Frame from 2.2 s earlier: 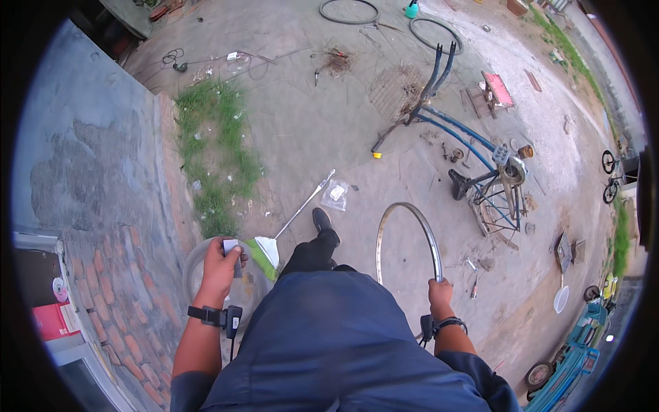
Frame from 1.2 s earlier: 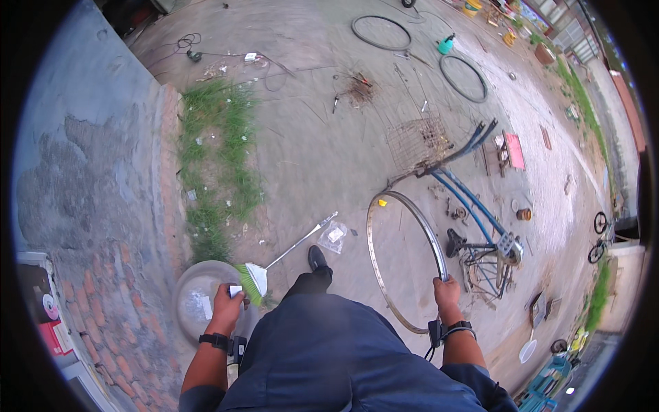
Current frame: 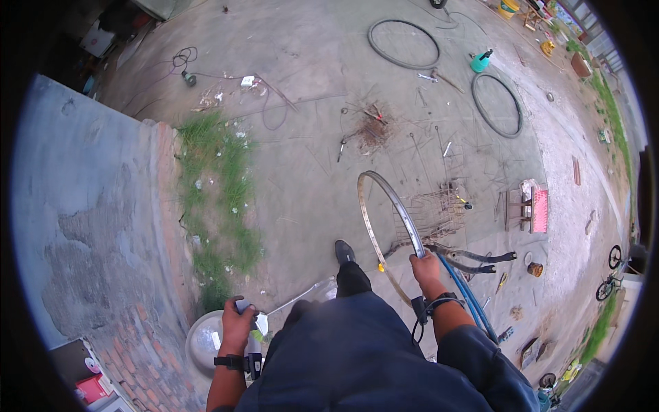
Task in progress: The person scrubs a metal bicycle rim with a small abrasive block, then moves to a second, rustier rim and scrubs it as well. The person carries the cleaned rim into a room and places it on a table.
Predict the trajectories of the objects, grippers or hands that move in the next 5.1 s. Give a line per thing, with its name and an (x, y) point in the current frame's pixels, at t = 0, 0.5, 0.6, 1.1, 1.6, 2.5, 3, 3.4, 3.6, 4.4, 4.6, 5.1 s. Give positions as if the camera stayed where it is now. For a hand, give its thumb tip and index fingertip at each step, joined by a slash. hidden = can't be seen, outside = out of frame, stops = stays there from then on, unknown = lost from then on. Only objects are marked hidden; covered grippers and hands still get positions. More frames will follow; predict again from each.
metal bicycle rim: (393, 239) (397, 182) (395, 156) (365, 4) outside (344, 18) outside outside outside outside outside outside
small abrasive block: (244, 307) (227, 272) (223, 254) (204, 190) (208, 140) (217, 55) (216, 9) outside outside outside outside outside
left hand: (251, 308)/(242, 299) (237, 271)/(229, 266) (234, 253)/(227, 248) (210, 188)/(209, 185) (211, 137)/(213, 138) (221, 50)/(220, 56) (219, 5)/(218, 10) outside outside outside outside outside
right hand: (412, 257)/(416, 259) (430, 203)/(434, 209) (434, 187)/(437, 194) (433, 47)/(441, 59) outside (364, 8)/(371, 14) outside outside outside outside outside outside

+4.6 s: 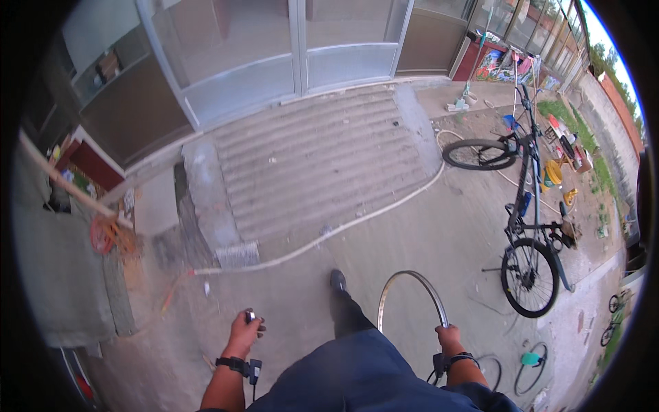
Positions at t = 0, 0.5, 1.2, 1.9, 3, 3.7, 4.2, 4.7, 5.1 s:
metal bicycle rim: (413, 323) (407, 191) (377, 86) (352, 61) (241, 29) (238, 21) (237, 11) (208, 13) (189, 16)
small abrasive block: (250, 316) (257, 171) (288, 13) (290, 33) hidden hidden (189, 40) (172, 46) (155, 54)
aluminium-framed screen door: (227, 60) (227, 60) (227, 60) (186, 42) (122, 138) (151, 40) (151, 28) hidden hidden
left hand: (258, 319)/(253, 310) (266, 170)/(261, 169) (295, 13)/(289, 10) (297, 35)/(288, 31) (256, 119)/(248, 127) (208, 45)/(202, 53) (194, 35)/(189, 42) (176, 42)/(172, 48) (159, 49)/(156, 56)
right hand: (437, 328)/(440, 331) (431, 194)/(435, 200) (400, 79)/(406, 84) (372, 56)/(376, 61) (259, 20)/(264, 22) (249, 13)/(254, 14) (249, 1)/(254, 1) outside (200, 3)/(203, 2)

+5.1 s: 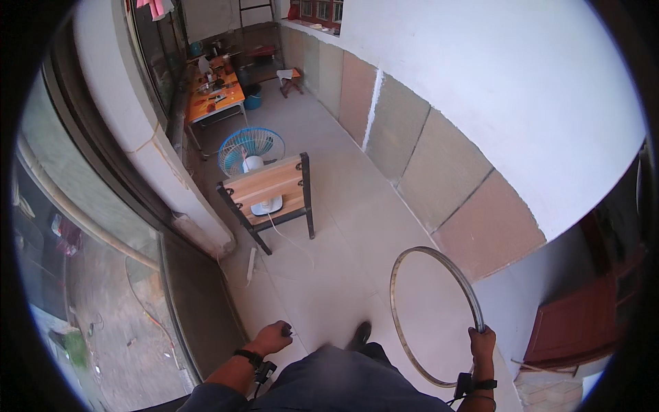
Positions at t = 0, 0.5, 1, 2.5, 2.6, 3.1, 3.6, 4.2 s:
metal bicycle rim: (437, 316) (448, 233) (413, 151) (272, 74) (269, 75) (251, 92) (257, 100) (273, 89)
small abrasive block: (286, 330) (340, 257) (355, 186) (272, 79) (268, 83) (247, 87) hidden hidden
left hand: (291, 339)/(287, 328) (346, 263)/(339, 256) (361, 189)/(355, 186) (269, 77)/(270, 78) (263, 82)/(265, 83) (245, 90)/(248, 90) (260, 94)/(261, 97) (276, 78)/(283, 83)
right hand: (470, 329)/(473, 336) (474, 239)/(478, 245) (436, 151)/(444, 155) (289, 70)/(286, 72) (284, 67)/(279, 69) (258, 55)/(255, 53) (227, 66)/(224, 63) (215, 81)/(212, 78)

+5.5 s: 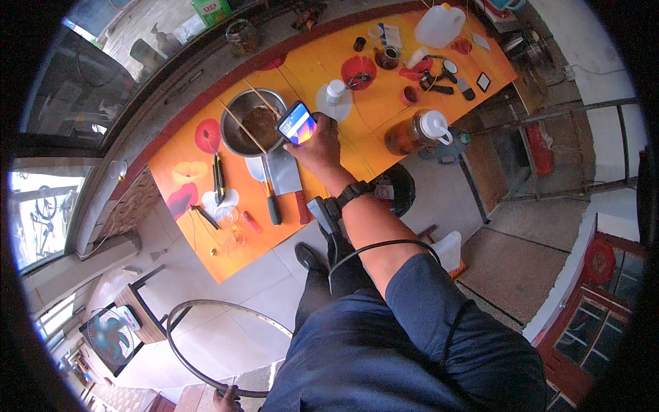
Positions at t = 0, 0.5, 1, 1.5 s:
metal bicycle rim: (232, 348) (230, 345) (231, 342) (229, 333)
black smartphone: (298, 125) (300, 123) (306, 129) (301, 139)
right hand: (289, 145)/(311, 112) (290, 145)/(317, 116) (307, 159)/(331, 127) (358, 183)/(384, 142)

